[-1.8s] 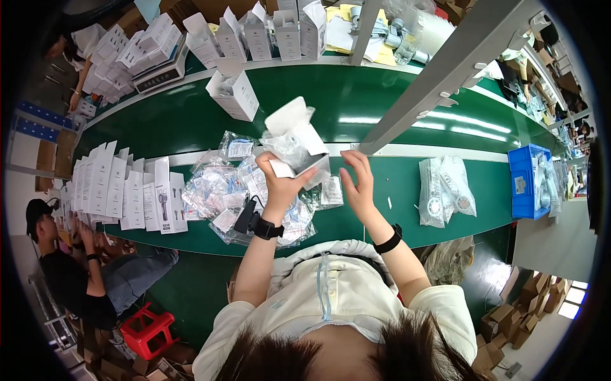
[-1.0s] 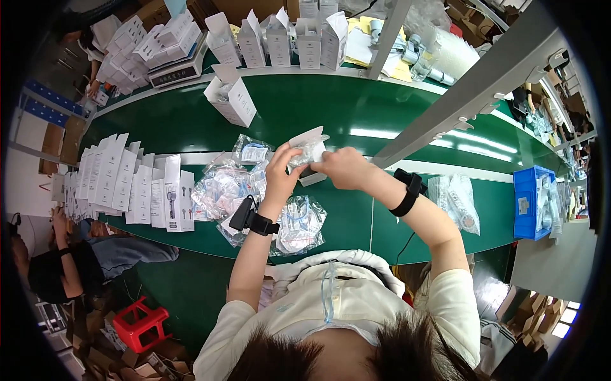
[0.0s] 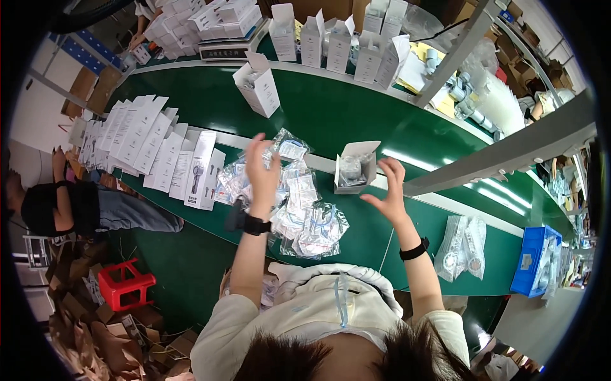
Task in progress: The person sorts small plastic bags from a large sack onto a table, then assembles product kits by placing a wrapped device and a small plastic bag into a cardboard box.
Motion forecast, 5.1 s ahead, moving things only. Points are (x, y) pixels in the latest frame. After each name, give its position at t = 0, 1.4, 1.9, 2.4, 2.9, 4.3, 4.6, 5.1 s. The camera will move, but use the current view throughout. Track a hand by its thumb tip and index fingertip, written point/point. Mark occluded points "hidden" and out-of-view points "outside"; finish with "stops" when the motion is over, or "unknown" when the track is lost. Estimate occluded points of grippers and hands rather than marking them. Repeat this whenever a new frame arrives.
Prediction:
white cardboard box: (203, 173) (383, 209) (378, 210) (365, 218) (334, 179) (354, 178) stops
wrapped device: (452, 248) (458, 239) (433, 235) (402, 204) (338, 185) hidden hidden hidden
small plastic bag: hidden hidden hidden hidden hidden (348, 197) (350, 183) (351, 178)
left hand: (274, 158)/(266, 146) (372, 235)/(372, 197) (365, 230)/(362, 200) (363, 224)/(346, 197) (333, 204)/(308, 180) (340, 172)/(338, 171) (341, 176)/(338, 173) (342, 179)/(340, 175)
right hand: (359, 195)/(371, 166) (437, 237)/(450, 234) (435, 229)/(454, 209) (394, 218)/(418, 191) (360, 225)/(360, 209) (355, 216)/(350, 207) (355, 208)/(350, 197) (350, 213)/(348, 198)

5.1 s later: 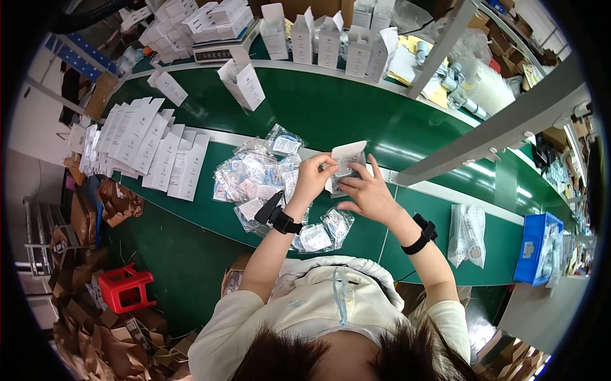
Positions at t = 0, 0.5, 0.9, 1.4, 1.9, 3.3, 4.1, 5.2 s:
white cardboard box: (347, 168) (340, 153) (371, 102) (269, 84) stops
white cardboard box: (192, 169) (192, 169) (212, 173) (400, 227) (394, 195) (350, 178) (343, 173) (378, 107)
white cardboard box: hidden hidden hidden hidden hidden (167, 158) (167, 158) (324, 181)
wrapped device: (472, 235) (472, 235) (472, 235) (472, 235) (479, 222) (346, 183) hidden hidden
small plastic bag: (347, 169) (348, 155) (374, 99) hidden hidden hidden hidden hidden
small plastic bag: hidden (340, 223) (340, 223) hidden hidden (336, 227) (345, 174) hidden
left hand: (339, 170)/(337, 166) (198, 176)/(182, 153) (218, 185)/(188, 161) (378, 242)/(379, 191) (375, 216)/(377, 186) (344, 195)/(335, 172) (335, 173)/(330, 169) (314, 217)/(283, 184)
right hand: (347, 203)/(345, 189) (344, 181)/(361, 141) (358, 122)/(392, 103) (403, 239)/(420, 204) (474, 230)/(489, 219) (339, 230)/(334, 216) (342, 203)/(345, 184) (363, 197)/(377, 165)

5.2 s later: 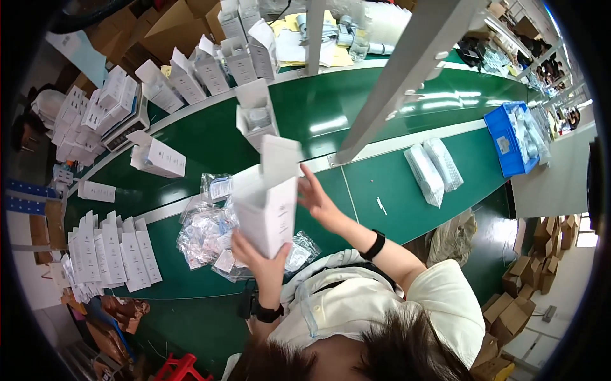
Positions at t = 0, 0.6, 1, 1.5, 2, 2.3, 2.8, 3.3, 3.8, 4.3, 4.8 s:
white cardboard box: (267, 205) (323, 185) (313, 192) (314, 191) (205, 228) (236, 215) (296, 195) (283, 199) (281, 197) (295, 203) (277, 107)
white cardboard box: hidden hidden hidden hidden hidden hidden hidden hidden (130, 259) (130, 259) (121, 240)
wrapped device: (424, 175) (419, 170) (405, 187) (340, 180) (213, 234) (239, 230) (298, 212) hidden hidden hidden hidden
small plastic bag: hidden hidden hidden hidden hidden (266, 210) (333, 188) (283, 221) (279, 202) (289, 208) (274, 98)
left hand: (275, 244)/(229, 234) (330, 211)/(307, 171) (324, 206)/(302, 177) (335, 209)/(308, 199) (233, 242)/(200, 254) (254, 241)/(222, 243) (301, 223)/(290, 207) (271, 209)/(266, 209) (269, 204)/(264, 208) (201, 221)/(180, 214) (129, 268)/(109, 257)
right hand: (304, 206)/(305, 164) (414, 173)/(426, 156) (406, 179)/(414, 151) (337, 181)/(352, 160) (269, 213)/(262, 197) (276, 212)/(265, 200) (343, 191)/(341, 176) (301, 229)/(287, 224) (292, 223)/(288, 214) (298, 226)/(295, 181) (266, 120)/(293, 85)

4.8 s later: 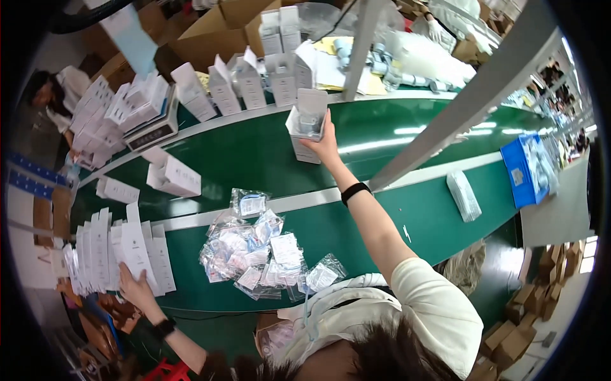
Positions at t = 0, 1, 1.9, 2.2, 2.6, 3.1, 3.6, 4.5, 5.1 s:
white cardboard box: (308, 130) (206, 180) stops
white cardboard box: (136, 250) (355, 216) (337, 219) (330, 211) (334, 213) (227, 250) (312, 213) (305, 215) (241, 144)
wrapped device: (463, 195) (450, 186) (363, 209) (341, 220) (339, 223) (234, 262) (311, 223) hidden hidden
small plastic bag: hidden hidden (283, 252) (283, 252) (283, 252) (284, 260) (363, 207) (317, 224) hidden
left hand: (142, 279)/(122, 266) (358, 230)/(321, 196) (351, 229)/(326, 212) (345, 232)/(321, 220) (345, 233)/(319, 221) (257, 264)/(218, 262) (321, 230)/(301, 215) (295, 218)/(292, 217) (216, 135)/(216, 134)
right hand: (300, 143)/(327, 110) (454, 201)/(461, 192) (374, 201)/(373, 188) (342, 213)/(339, 192) (353, 225)/(346, 215) (287, 250)/(281, 239) (376, 200)/(382, 196) (314, 247)/(314, 232) (420, 275)/(422, 271)

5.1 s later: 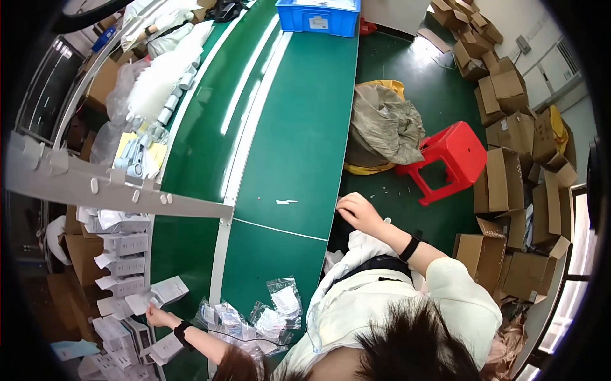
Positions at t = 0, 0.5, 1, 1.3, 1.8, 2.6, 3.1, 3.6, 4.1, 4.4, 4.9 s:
white cardboard box: (164, 292) (254, 219) stops
large gray-green woven sack: (385, 127) (385, 124) (376, 129) (385, 110) (383, 110) (381, 129) (394, 110) (386, 116) (395, 84) (395, 87) (396, 98)
small plastic bag: hidden (385, 119) (385, 119) (385, 119) (390, 115) (258, 278) hidden hidden hidden hidden hidden
left hand: (152, 306)/(151, 305) (284, 239)/(284, 234) (397, 142)/(397, 138) (395, 120)/(390, 112) (387, 108)/(382, 110) (264, 294)/(264, 290) (407, 130)/(408, 124) (351, 120)/(352, 119) (374, 139)/(374, 142) (373, 134)/(372, 137) (375, 111)/(373, 113)
right hand: (340, 213)/(338, 209) (402, 139)/(407, 129) (399, 107)/(400, 104) (408, 79)/(406, 79) (409, 100)/(405, 99) (405, 110)/(400, 111) (421, 95)/(417, 90) (431, 86)/(429, 87) (439, 81)/(432, 87) (438, 85)/(431, 91) (431, 81)/(427, 79)

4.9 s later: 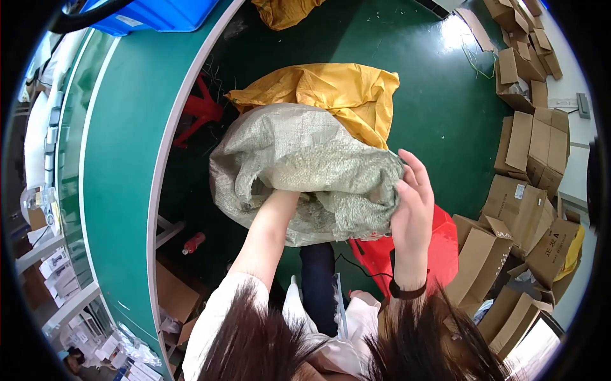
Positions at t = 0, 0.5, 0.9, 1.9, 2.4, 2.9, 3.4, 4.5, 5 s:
large gray-green woven sack: (301, 173) (281, 177) (264, 173) (292, 179) (270, 193) (277, 183) stops
bunch of small plastic bags: hidden (291, 190) (272, 213) (125, 338) (126, 321) (127, 333) stops
blue plastic bin: (153, 14) (153, 14) (153, 14) (153, 14) (153, 14) (153, 14) outside (62, 233) (75, 287)
left hand: (305, 133)/(307, 130) (281, 156)/(281, 143) (248, 213)/(262, 200) (123, 338)/(124, 342) (129, 329)/(126, 338) (113, 335)/(108, 320) (78, 170)/(85, 138) (139, 345)/(130, 334) (166, 338)/(144, 334)
right hand: (404, 182)/(403, 154) (340, 204)/(356, 175) (327, 203)/(327, 185) (336, 163)/(334, 154) (293, 209)/(300, 189) (216, 152)/(206, 124) (170, 25)/(178, 1) (99, 263)/(106, 260) (110, 308)/(108, 299)

